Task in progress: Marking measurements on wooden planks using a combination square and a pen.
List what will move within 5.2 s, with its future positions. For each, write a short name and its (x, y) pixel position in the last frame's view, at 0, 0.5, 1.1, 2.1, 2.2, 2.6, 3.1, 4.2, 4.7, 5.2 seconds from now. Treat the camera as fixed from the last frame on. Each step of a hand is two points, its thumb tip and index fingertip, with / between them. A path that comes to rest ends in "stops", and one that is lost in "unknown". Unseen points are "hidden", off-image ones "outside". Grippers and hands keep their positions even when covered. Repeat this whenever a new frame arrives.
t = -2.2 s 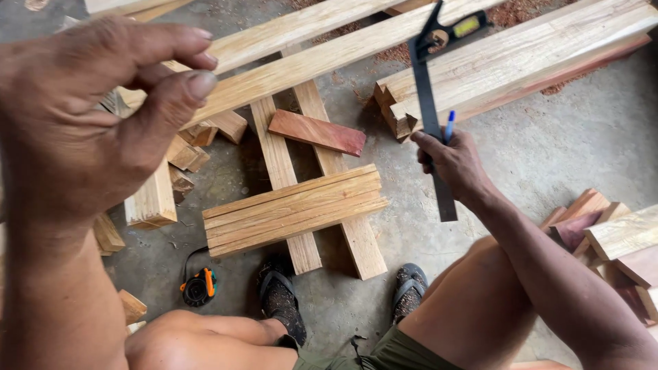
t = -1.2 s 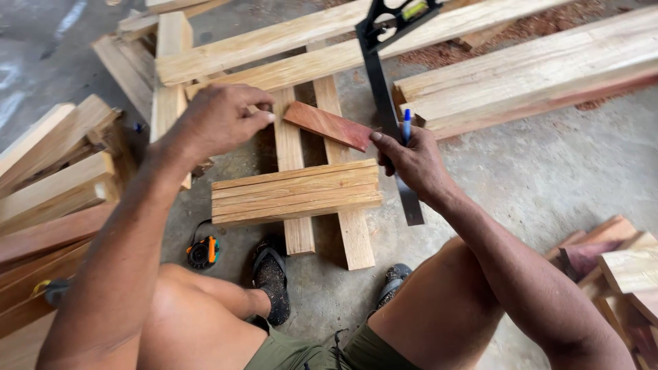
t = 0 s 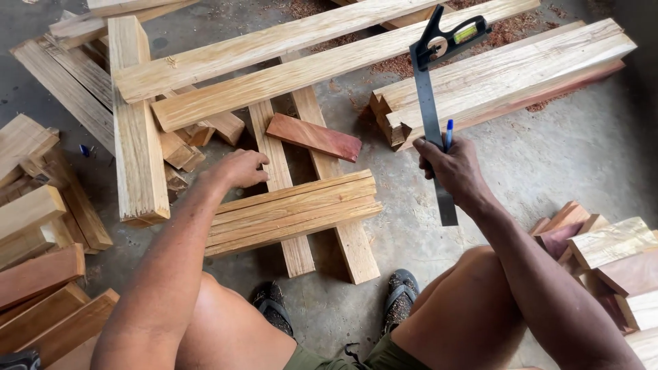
black combination square with steel blade: (427, 101) (410, 102) (407, 107) (419, 127) (422, 125) (421, 122) (410, 102) (443, 110) (421, 112) (411, 121)
blue-capped pen: (448, 136) (436, 135) (436, 141) (448, 157) (454, 156) (448, 150) (435, 136) (475, 147) (451, 141) (445, 150)
short pale plank with gray edge streak: (288, 192) (288, 192) (288, 193) (303, 164) (303, 169) (315, 181) (313, 196) (323, 200) (323, 200) (325, 208)
stack of short pale planks: (292, 217) (292, 217) (294, 216) (308, 187) (307, 191) (318, 206) (317, 214) (322, 220) stops
left hand: (264, 177)/(265, 162) (266, 207)/(258, 169) (306, 245)/(303, 184) (315, 210)/(329, 164) (317, 212)/(331, 167) (329, 210)/(346, 192) (327, 228)/(343, 209) (290, 185)/(276, 152) (270, 210)/(264, 184) (306, 235)/(308, 187)
right hand: (418, 141)/(419, 158) (407, 141)/(407, 154) (406, 151)/(412, 168) (421, 165)/(422, 178) (425, 165)/(426, 178) (420, 158)/(421, 171) (409, 145)/(416, 163) (441, 156)/(443, 170) (422, 152)/(423, 162) (415, 162)/(419, 173)

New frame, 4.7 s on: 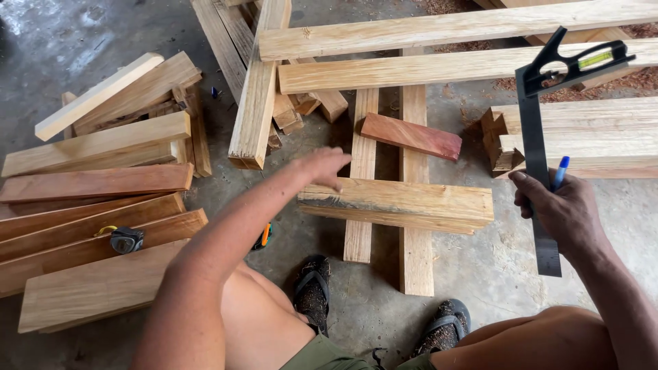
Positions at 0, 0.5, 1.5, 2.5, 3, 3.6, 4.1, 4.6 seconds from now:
black combination square with steel blade: (533, 134) (517, 141) (528, 147) (494, 145) (488, 147) (512, 151) (531, 148) (527, 145)
blue-capped pen: (559, 175) (548, 182) (558, 191) (522, 172) (506, 172) (532, 180) (548, 173) (550, 174)
short pale plank with gray edge streak: (395, 199) (393, 203) (410, 200) (403, 188) (454, 176) (448, 168) (394, 194) (395, 190)
left hand: (339, 190)/(341, 165) (364, 224)/(380, 180) (373, 221)/(397, 191) (327, 196)/(328, 146) (446, 220)/(439, 130) (372, 191)/(380, 125) (305, 211)/(319, 166) (337, 212)/(353, 169)
right hand: (519, 176)/(516, 188) (506, 185)/(507, 199) (519, 195)/(518, 203) (492, 180)/(497, 196) (482, 180)/(486, 195) (506, 183)/(506, 198) (517, 174)/(516, 189) (518, 175)/(516, 190)

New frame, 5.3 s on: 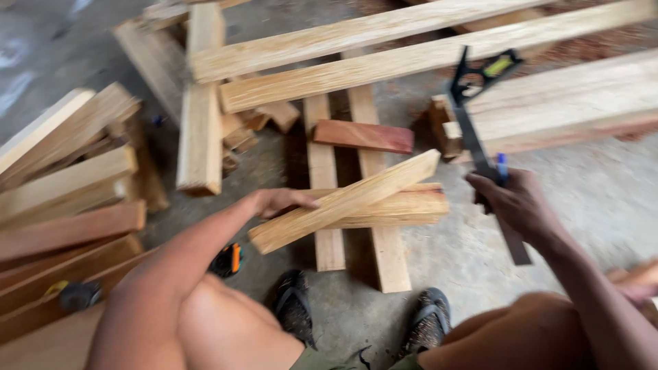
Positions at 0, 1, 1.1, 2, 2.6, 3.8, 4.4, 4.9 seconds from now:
black combination square with steel blade: (473, 142) (475, 143) (475, 144) (460, 144) (459, 144) (472, 264) hidden hidden
blue-capped pen: (502, 170) (506, 170) (505, 171) (489, 170) (488, 170) hidden (433, 137) (407, 147)
short pale plank with gray edge streak: (345, 201) (359, 204) (360, 205) (333, 206) (342, 201) (343, 167) (318, 69) (302, 66)
left hand: (318, 205)/(327, 209) (330, 214)/(332, 208) (330, 221)/(333, 212) (316, 221)/(315, 223) (301, 227)/(320, 191) (311, 211)/(319, 186) (299, 98)/(346, 97) (289, 111)/(327, 108)
right hand: (473, 178)/(478, 198) (476, 180)/(484, 198) (475, 180)/(481, 198) (462, 178)/(466, 194) (461, 178)/(462, 192) (574, 274)/(563, 276) (427, 131)/(414, 130) (383, 142)/(377, 139)

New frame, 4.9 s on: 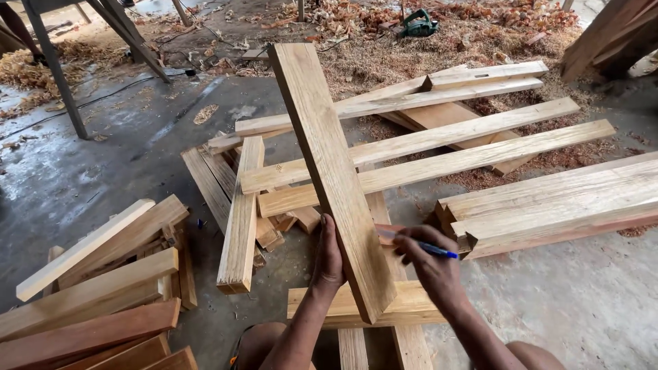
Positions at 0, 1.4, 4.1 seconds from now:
blue-capped pen: (422, 246) (468, 200) hidden
short pale plank with gray edge streak: (333, 183) (400, 227) (346, 281)
left hand: (322, 217)/(353, 212) (398, 280)/(393, 254) (375, 290)/(379, 296)
right hand: (400, 241)/(395, 239) (449, 189)/(445, 183) unknown

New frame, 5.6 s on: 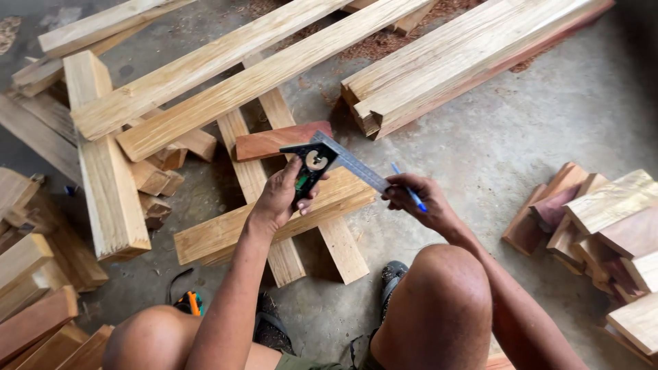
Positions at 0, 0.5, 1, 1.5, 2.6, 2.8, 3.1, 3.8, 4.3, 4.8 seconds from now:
black combination square with steel blade: (337, 159) (364, 172) (339, 171) stops
blue-capped pen: (410, 190) (452, 194) (377, 212) (377, 213) (377, 213) (377, 213) (377, 214) (392, 219) (370, 168) (367, 171)
left hand: (298, 157)/(323, 173) (329, 184)/(344, 170) (343, 213)/(333, 195) (344, 203)/(347, 186) (347, 199)/(352, 190) (347, 200)/(351, 190) stops
right hand: (392, 190)/(387, 182) (436, 175)/(432, 172) (364, 206)/(357, 202) (364, 206)/(358, 201) (366, 205)/(359, 196) (366, 205)/(359, 197) (366, 205)/(359, 197) (390, 205)/(381, 204) (360, 169)/(358, 161) (359, 174)/(354, 166)

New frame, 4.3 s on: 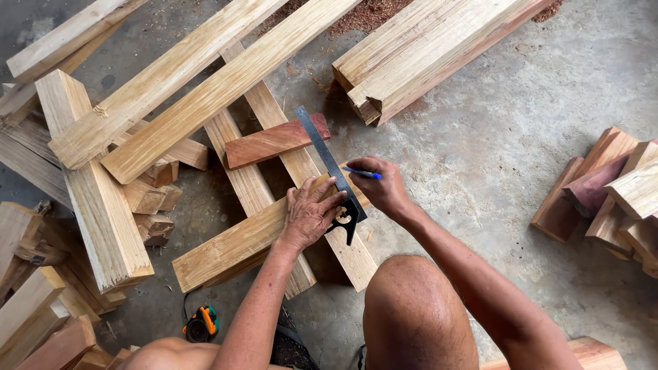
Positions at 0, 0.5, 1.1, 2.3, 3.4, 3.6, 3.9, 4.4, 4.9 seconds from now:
blue-capped pen: (363, 173) (360, 174) (382, 180) (385, 200) (389, 194) (403, 177) (372, 168) (375, 170) (393, 195)
right hand: (351, 175)/(349, 166) (352, 179)/(346, 171) (366, 185)/(365, 179) (371, 207)/(365, 200) (381, 198)/(372, 195) (393, 176)/(385, 176) (361, 170)/(360, 164) (363, 172)/(362, 166) (382, 202)/(379, 198)

